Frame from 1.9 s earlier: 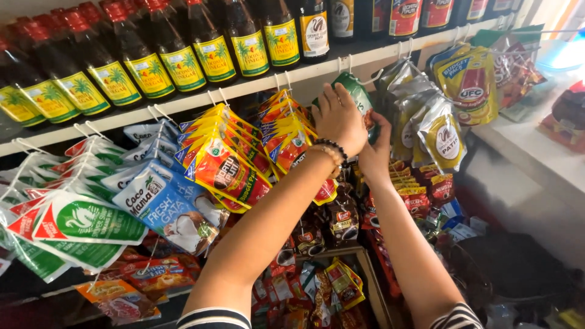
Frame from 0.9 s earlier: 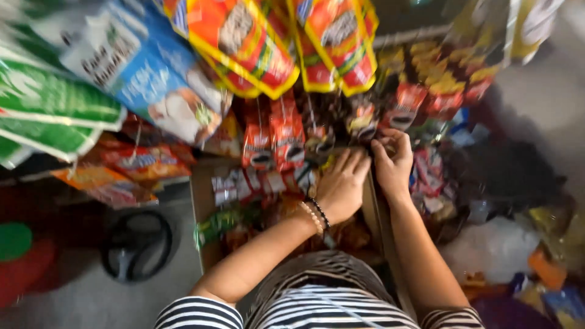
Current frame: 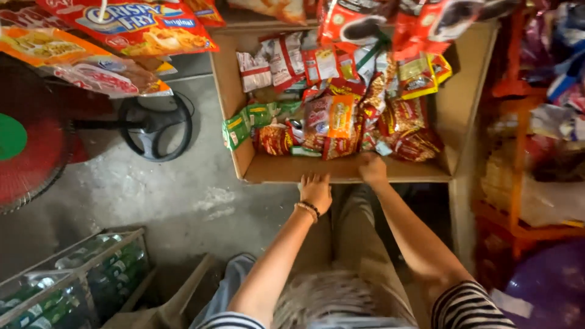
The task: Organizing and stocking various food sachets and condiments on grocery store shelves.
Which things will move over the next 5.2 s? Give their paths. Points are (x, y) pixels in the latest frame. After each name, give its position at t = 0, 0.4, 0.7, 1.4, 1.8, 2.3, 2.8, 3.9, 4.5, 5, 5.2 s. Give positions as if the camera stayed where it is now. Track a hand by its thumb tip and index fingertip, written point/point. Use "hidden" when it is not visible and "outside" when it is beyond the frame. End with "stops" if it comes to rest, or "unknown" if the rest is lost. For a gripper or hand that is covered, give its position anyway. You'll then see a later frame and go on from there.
green Del Monte Original sauce pouch: (306, 152) (306, 152) (306, 152) hidden hidden (320, 164) (321, 146) (362, 130) stops
clear bag of yellow snacks: hidden hidden hidden hidden hidden hidden hidden (305, 106) (382, 77) (559, 11) (556, 22)
orange snack packet: (331, 116) (336, 112) (341, 111) (262, 115) stops
cream Jolly pouch: hidden hidden hidden (290, 105) (286, 92) stops
left hand: (329, 187)/(328, 174) (325, 198)/(322, 171) (328, 197)/(326, 169) (325, 153)/(322, 147) (305, 150)/(306, 153) (304, 161)/(309, 154) (295, 154)/(298, 151) (310, 155)/(306, 153) stops
right hand: (360, 164)/(361, 155) (343, 123)/(349, 119) (346, 111)/(357, 103) (283, 143)/(279, 131) (321, 164)/(320, 159) (336, 154)/(334, 157) (338, 148)/(338, 143) (294, 116)/(305, 99) (399, 76)/(403, 70) outside (560, 49)/(543, 44)

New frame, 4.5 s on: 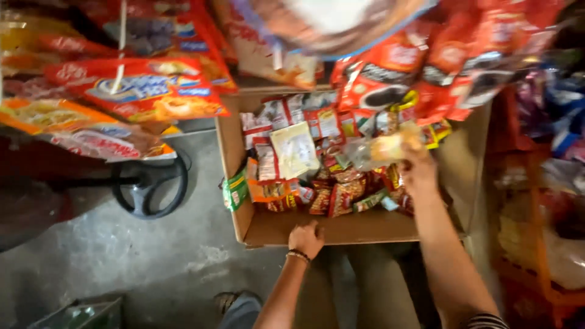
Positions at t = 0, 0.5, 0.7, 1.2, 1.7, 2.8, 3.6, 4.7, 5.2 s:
green Del Monte Original sauce pouch: hidden hidden hidden hidden (343, 157) (399, 281) (340, 213) (344, 202) (342, 207)
clear bag of yellow snacks: (386, 148) (554, 89) (547, 113) stops
yellow-edged Datu Puti sachets: (430, 131) (430, 131) (430, 131) (430, 131) (430, 131) (430, 131) (430, 131) (424, 130) (402, 156)
left hand: (322, 227)/(316, 226) (319, 225)/(315, 222) (319, 224)/(315, 221) (322, 228)/(319, 226) (326, 229)/(321, 227) (378, 252)/(379, 249) (332, 214)/(320, 200) (337, 217)/(319, 203) (337, 223)/(320, 208)
right hand: (405, 150)/(408, 144) (584, 103)/(584, 92) (557, 126)/(540, 121) (364, 161)/(368, 158) (342, 161)/(345, 159) (394, 265)/(386, 252) (385, 209)/(387, 193) (393, 154)/(396, 130) (411, 162)/(414, 164)

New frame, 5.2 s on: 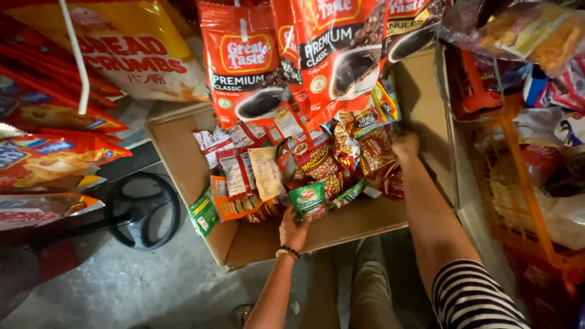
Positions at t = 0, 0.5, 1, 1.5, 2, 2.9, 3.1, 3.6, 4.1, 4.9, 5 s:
green Del Monte Original sauce pouch: (308, 201) (306, 203) (279, 286) stops
green Del Monte Original sauce pouch: hidden (403, 150) (356, 251) (317, 283) (335, 294) hidden hidden hidden hidden hidden hidden
left hand: (311, 216)/(293, 203) (314, 218)/(301, 204) (350, 264)/(347, 242) (292, 328)/(298, 306) (303, 315)/(318, 317) unknown
right hand: (392, 131)/(396, 133) (402, 160)/(405, 165) (381, 303)/(385, 303) (350, 281)/(342, 284) (375, 308)/(381, 307) unknown

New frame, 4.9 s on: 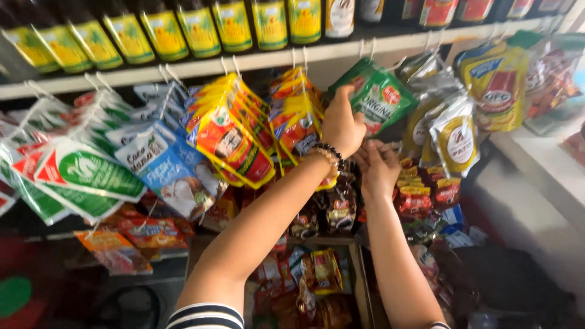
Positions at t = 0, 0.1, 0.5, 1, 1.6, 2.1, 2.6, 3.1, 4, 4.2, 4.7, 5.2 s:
green Del Monte Original sauce pouch: (257, 304) (257, 304) (257, 304) (257, 304) (257, 304) (261, 310) (257, 314) outside (297, 326) (308, 313) (367, 248) (413, 151)
left hand: (360, 112)/(354, 92) (357, 131)/(352, 105) (343, 244)/(343, 232) (300, 317)/(298, 315) outside outside outside outside (310, 323)/(304, 322) (317, 304)/(312, 300) (369, 227)/(357, 215) (411, 132)/(384, 126)
right hand: (372, 143)/(369, 143) (375, 154)/(373, 154) (362, 213)/(364, 212) (335, 283)/(335, 284) outside outside outside outside outside/(326, 323) (318, 324)/(341, 304) (367, 247)/(417, 228) (397, 155)/(427, 128)

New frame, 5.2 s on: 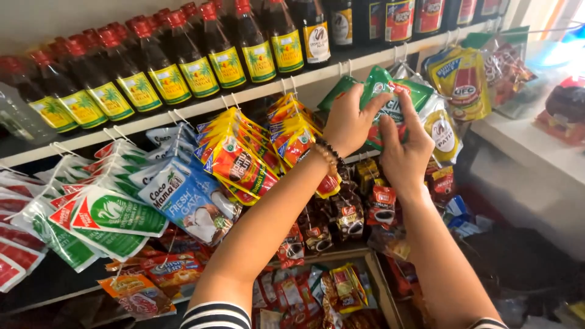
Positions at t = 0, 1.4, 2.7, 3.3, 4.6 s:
green Del Monte Original sauce pouch: (393, 108) (362, 116) stops
left hand: (390, 96)/(366, 98) (352, 164)/(346, 145) outside outside outside
right hand: (382, 119)/(403, 91) (365, 177)/(387, 153) outside outside outside/(326, 314)

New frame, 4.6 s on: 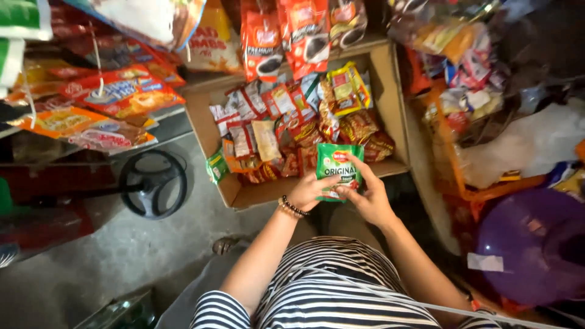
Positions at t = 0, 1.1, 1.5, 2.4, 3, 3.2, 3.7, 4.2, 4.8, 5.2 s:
green Del Monte Original sauce pouch: (339, 170) outside outside outside hidden hidden hidden hidden hidden hidden
cream Jolly pouch: (265, 141) (265, 141) (265, 141) (265, 141) (265, 141) (265, 141) (265, 141) (262, 147) (258, 180) (263, 179)
left hand: (338, 179)/(346, 171) outside unknown
right hand: (338, 190)/(348, 155) outside unknown

